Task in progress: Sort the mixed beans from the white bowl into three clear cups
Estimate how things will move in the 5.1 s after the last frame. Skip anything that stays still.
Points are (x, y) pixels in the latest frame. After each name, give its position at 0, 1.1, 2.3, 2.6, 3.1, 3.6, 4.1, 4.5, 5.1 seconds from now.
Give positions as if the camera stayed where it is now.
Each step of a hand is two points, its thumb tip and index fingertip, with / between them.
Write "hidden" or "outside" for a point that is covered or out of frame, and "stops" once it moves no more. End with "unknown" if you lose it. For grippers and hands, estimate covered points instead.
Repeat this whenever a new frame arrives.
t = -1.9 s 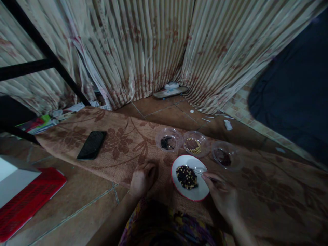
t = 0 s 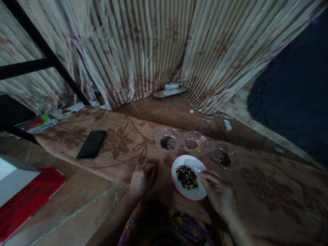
metal tweezers: (206, 179) (207, 178) (210, 164) (192, 148) (215, 178) (212, 179) stops
right hand: (200, 177)/(197, 177) (204, 178)/(202, 178) (201, 160)/(200, 159) (188, 146)/(185, 146) (213, 178)/(213, 176) (207, 180)/(204, 178) stops

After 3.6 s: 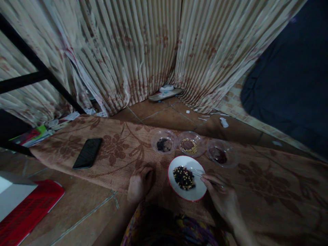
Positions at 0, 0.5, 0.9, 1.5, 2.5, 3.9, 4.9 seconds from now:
metal tweezers: (208, 178) (207, 178) (207, 179) (207, 179) (209, 177) (216, 165) (202, 176)
right hand: (204, 180)/(201, 178) (203, 179)/(200, 177) (204, 180)/(201, 179) (203, 181)/(201, 180) (204, 177)/(202, 176) (207, 163)/(205, 162) (198, 176)/(196, 175)

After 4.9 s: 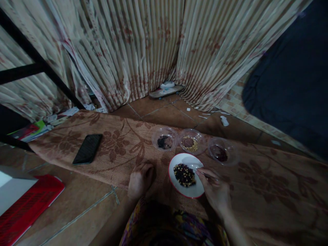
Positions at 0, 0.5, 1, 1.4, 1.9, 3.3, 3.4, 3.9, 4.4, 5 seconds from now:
metal tweezers: (203, 173) (202, 174) (202, 173) (201, 173) (218, 152) (212, 183) (212, 183) (214, 174) (186, 143) (228, 189)
right hand: (199, 173)/(196, 172) (197, 172)/(195, 172) (197, 173)/(195, 172) (197, 173)/(195, 172) (211, 150)/(210, 150) (210, 185)/(208, 184) (209, 184)/(209, 185) (209, 173)/(210, 173) (181, 142)/(180, 142) (224, 189)/(224, 187)

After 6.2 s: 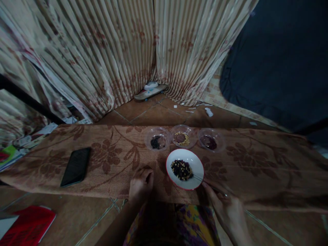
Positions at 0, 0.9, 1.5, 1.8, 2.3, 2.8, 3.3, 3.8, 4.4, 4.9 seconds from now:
metal tweezers: (208, 184) (212, 178) (209, 177) (210, 178) (209, 179) (213, 176) (180, 141) (215, 170) (209, 178) (209, 178)
right hand: (205, 185)/(202, 182) (209, 179)/(207, 177) (206, 178)/(204, 178) (207, 179)/(204, 178) (206, 179)/(203, 177) (208, 178)/(207, 175) (175, 140)/(174, 139) (211, 170)/(210, 169) (206, 179)/(205, 177) (206, 179)/(204, 178)

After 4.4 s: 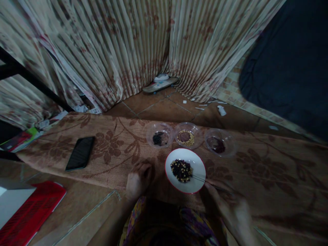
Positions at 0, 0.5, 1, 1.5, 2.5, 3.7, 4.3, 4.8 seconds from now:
metal tweezers: (210, 184) (210, 184) (210, 167) (202, 154) (211, 178) (211, 177) (211, 177) (218, 145)
right hand: (207, 185)/(206, 182) (207, 185)/(205, 183) (204, 168)/(204, 166) (195, 152)/(194, 151) (208, 179)/(206, 178) (208, 176)/(207, 176) (208, 177)/(207, 177) (210, 144)/(210, 145)

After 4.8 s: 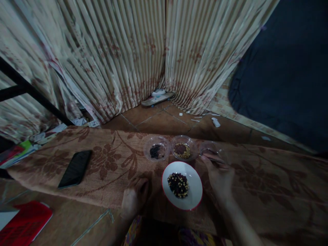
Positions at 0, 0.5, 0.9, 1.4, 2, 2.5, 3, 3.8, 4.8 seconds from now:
metal tweezers: (212, 159) (209, 176) (206, 190) (207, 189) (221, 178) (209, 181) (205, 185) (204, 186) hidden

